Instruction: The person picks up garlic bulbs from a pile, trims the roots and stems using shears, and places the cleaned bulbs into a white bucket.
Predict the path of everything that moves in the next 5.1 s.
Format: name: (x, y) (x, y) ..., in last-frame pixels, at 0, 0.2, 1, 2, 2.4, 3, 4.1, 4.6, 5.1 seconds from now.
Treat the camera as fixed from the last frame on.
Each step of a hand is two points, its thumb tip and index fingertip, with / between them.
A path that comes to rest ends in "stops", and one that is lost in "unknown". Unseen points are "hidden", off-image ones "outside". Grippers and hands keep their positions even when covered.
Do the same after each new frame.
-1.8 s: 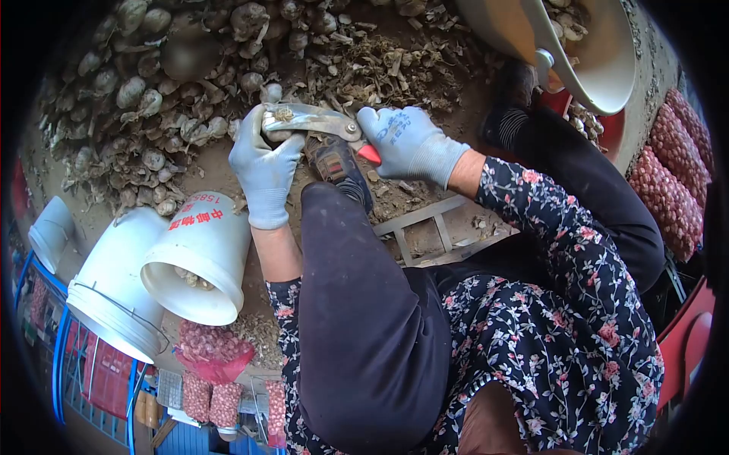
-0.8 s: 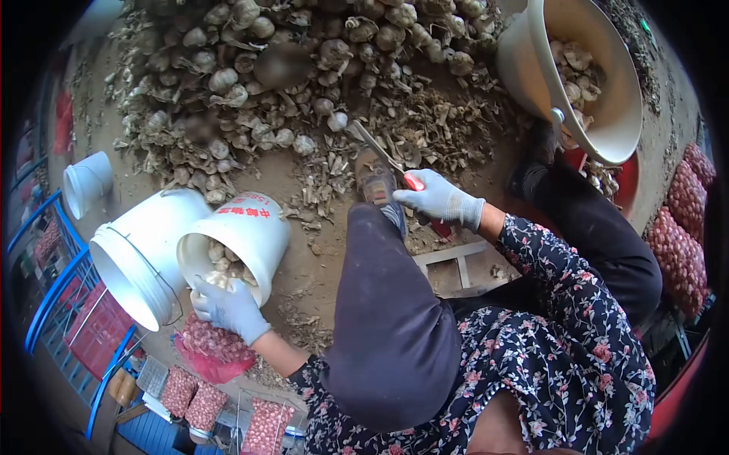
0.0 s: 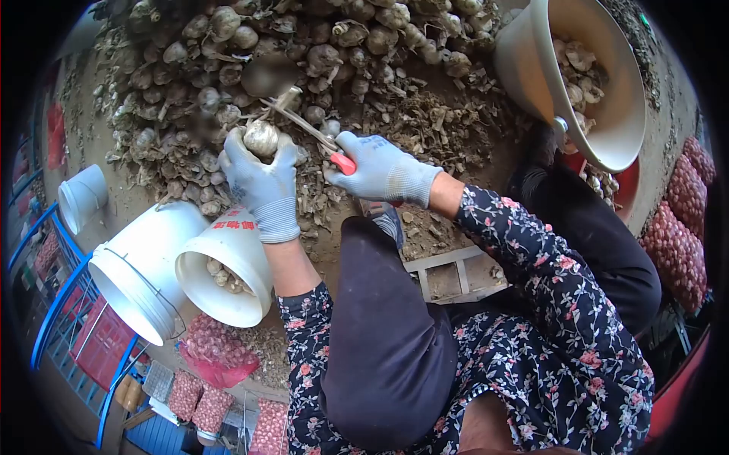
red-handled shears: (323, 141) (358, 170) (387, 173) (368, 181) (391, 167) (355, 165) (352, 168) (378, 168) (358, 147)
garlic bulb: (261, 139) (279, 166) hidden hidden hidden hidden hidden hidden hidden
garlic bulb: hidden hidden (315, 184) (313, 182) (272, 232) hidden hidden hidden hidden
garlic bulb: hidden hidden hidden hidden hidden (248, 133) (287, 162) (212, 239) hidden
left hand: (277, 137)/(236, 129) (292, 169)/(266, 154) (325, 184)/(303, 173) (335, 194)/(308, 163) (290, 236)/(267, 215) (262, 133)/(236, 132) (308, 172)/(287, 143) (223, 227)/(197, 219) (289, 147)/(278, 125)
right hand: (334, 176)/(348, 155) (368, 195)/(378, 182) (399, 196)/(411, 182) (388, 200)/(389, 168) (405, 191)/(412, 178) (369, 188)/(374, 169) (370, 188)/(372, 161) (391, 193)/(402, 180) (370, 173)/(382, 153)

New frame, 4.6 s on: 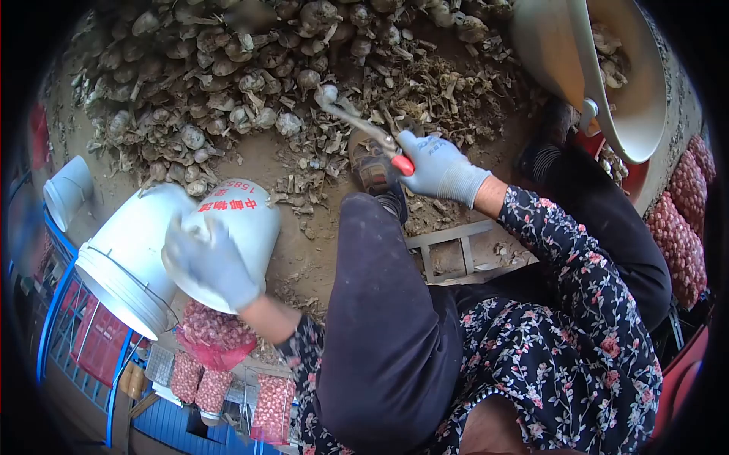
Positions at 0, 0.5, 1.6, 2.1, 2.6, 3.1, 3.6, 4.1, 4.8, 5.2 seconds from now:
red-handled shears: (383, 139) (360, 114) (400, 134) (363, 155) (399, 138) (388, 119) (386, 130) (386, 153) (401, 126) (410, 140)
garlic bulb: hidden (271, 105) (305, 131) (314, 138) hidden hidden hidden hidden hidden hidden
garlic bulb: (289, 124) (289, 124) (289, 124) (289, 124) (289, 124) (301, 108) (302, 121) (321, 141) hidden hidden
garlic bulb: (327, 94) (327, 94) (327, 94) (327, 94) (327, 94) (327, 94) (327, 94) (327, 94) (334, 108) (322, 124)
left hand: (208, 213)/(178, 207) (279, 117)/(266, 92) (323, 138)/(310, 111) (324, 144)/(305, 120) (268, 157)/(248, 143) (322, 110)/(304, 92) (318, 129)/(302, 104) (316, 145)/(317, 125) (345, 114)/(328, 104) (342, 137)/(319, 100)
right hand: (397, 167)/(410, 152) (374, 144)/(388, 122) (410, 164)/(423, 144) (366, 193)/(383, 176) (398, 169)/(412, 163) (395, 151)/(410, 125) (394, 163)/(410, 142) (393, 177)/(406, 165) (411, 152)/(426, 134) (413, 169)/(426, 150)

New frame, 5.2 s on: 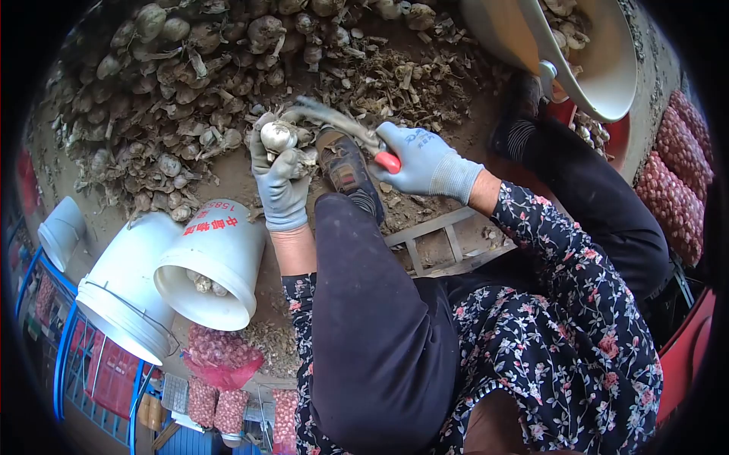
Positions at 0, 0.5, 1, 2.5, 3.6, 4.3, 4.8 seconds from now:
red-handled shears: (368, 136) (352, 146) (353, 143) (359, 148) (349, 151) (328, 139) (309, 147)
garlic bulb: (277, 135) (282, 143) (289, 139) (262, 155) hidden hidden hidden
left hand: (296, 144)/(271, 112) (307, 156)/(283, 125) (308, 145)/(292, 122) (273, 157)/(260, 139) (245, 156)/(231, 141) (256, 144)/(237, 140) (268, 160)/(246, 146)
right hand: (374, 165)/(386, 144) (364, 174)/(372, 135) (375, 168)/(379, 140) (366, 178)/(376, 158) (368, 173)/(377, 154) (348, 162)/(357, 143) (335, 168)/(333, 135)

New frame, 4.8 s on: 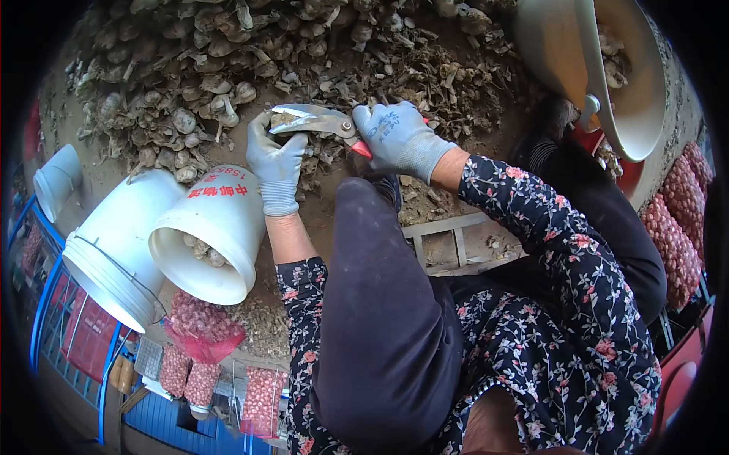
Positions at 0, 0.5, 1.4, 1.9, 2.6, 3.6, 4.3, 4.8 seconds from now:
red-handled shears: (343, 125) (351, 144) (367, 134) (342, 128) (373, 143) (354, 135) (362, 135) (401, 124)
garlic bulb: hidden hidden (245, 116) (276, 125) (277, 123) hidden hidden hidden
garlic bulb: hidden hidden hidden hidden hidden (273, 135) (299, 134) (289, 136)
left hand: (296, 131)/(276, 112) (267, 134)/(272, 115) (253, 120)/(239, 115) (296, 137)/(279, 110) (293, 129)/(272, 107) (286, 145)/(272, 119) (323, 136)/(306, 114) (306, 151)/(298, 124)
right hand: (366, 152)/(370, 118) (356, 180)/(368, 169) (375, 162)/(388, 144) (368, 153)/(367, 120) (377, 175)/(390, 153) (374, 163)/(381, 132) (384, 161)/(386, 133) (413, 153)/(422, 133)

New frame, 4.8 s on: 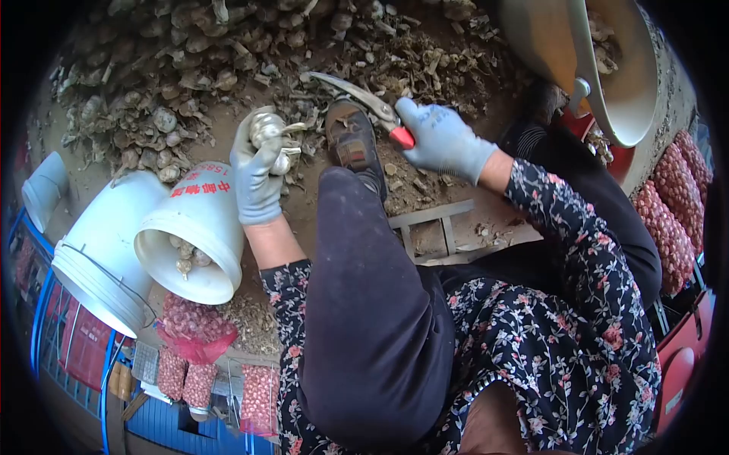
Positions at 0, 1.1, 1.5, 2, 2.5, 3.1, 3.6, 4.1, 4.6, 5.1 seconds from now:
red-handled shears: (383, 111) (356, 113) (336, 100) (349, 105) (371, 108) (377, 115) (395, 103) (380, 61) (365, 26) (393, 82)
garlic bulb: hidden (233, 85) (264, 95) (280, 101) (293, 128) (258, 115) (286, 78) hidden hidden hidden
garlic bulb: outside outside outside outside outside outside outside (298, 4) (308, 1) (284, 46)
left hand: (285, 143)/(277, 115) (241, 87)/(224, 77) (280, 111)/(253, 79) (300, 111)/(276, 89) (316, 137)/(308, 108) (258, 128)/(251, 90) (278, 61)/(282, 50) (315, 12)/(282, 1) (316, 12)/outside (297, 52)/(290, 21)
right hand: (396, 141)/(405, 120) (368, 145)/(383, 128) (355, 129)/(363, 91) (363, 139)/(376, 105) (402, 136)/(403, 110) (378, 149)/(392, 132) (393, 140)/(408, 143) (382, 94)/(399, 81) (359, 54)/(378, 55) (399, 116)/(414, 93)

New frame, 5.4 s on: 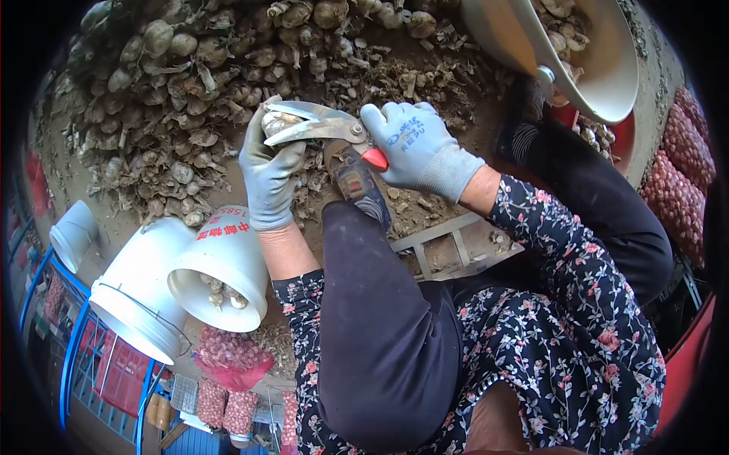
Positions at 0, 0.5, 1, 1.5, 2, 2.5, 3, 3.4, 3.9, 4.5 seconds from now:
red-handled shears: (352, 130) (395, 114) (414, 118) (312, 117) (338, 93) (372, 86) (362, 108) (404, 97) (423, 71) (393, 98)
garlic bulb: (280, 124) (195, 326) hidden hidden hidden hidden hidden hidden hidden hidden
garlic bulb: hidden hidden hidden (200, 153) (246, 93) (290, 120) (282, 102) (188, 299) hidden hidden
garlic bulb: hidden hidden hidden hidden hidden hidden hidden hidden (258, 26) (304, 107)
left hand: (298, 142)/(275, 100) (198, 304)/(183, 312) (193, 172)/(174, 162) (228, 157)/(184, 131) (292, 99)/(229, 73) (304, 142)/(289, 95) (312, 123)/(261, 80) (206, 273)/(177, 274) (273, 12)/(273, 20) (313, 93)/(310, 98)
right hand: (369, 156)/(375, 122) (421, 139)/(423, 120) (449, 138)/(450, 116) (349, 136)/(342, 97) (370, 124)/(364, 84) (403, 112)/(402, 89) (373, 149)/(372, 118) (408, 135)/(419, 125) (423, 101)/(434, 96) (405, 129)/(412, 105)

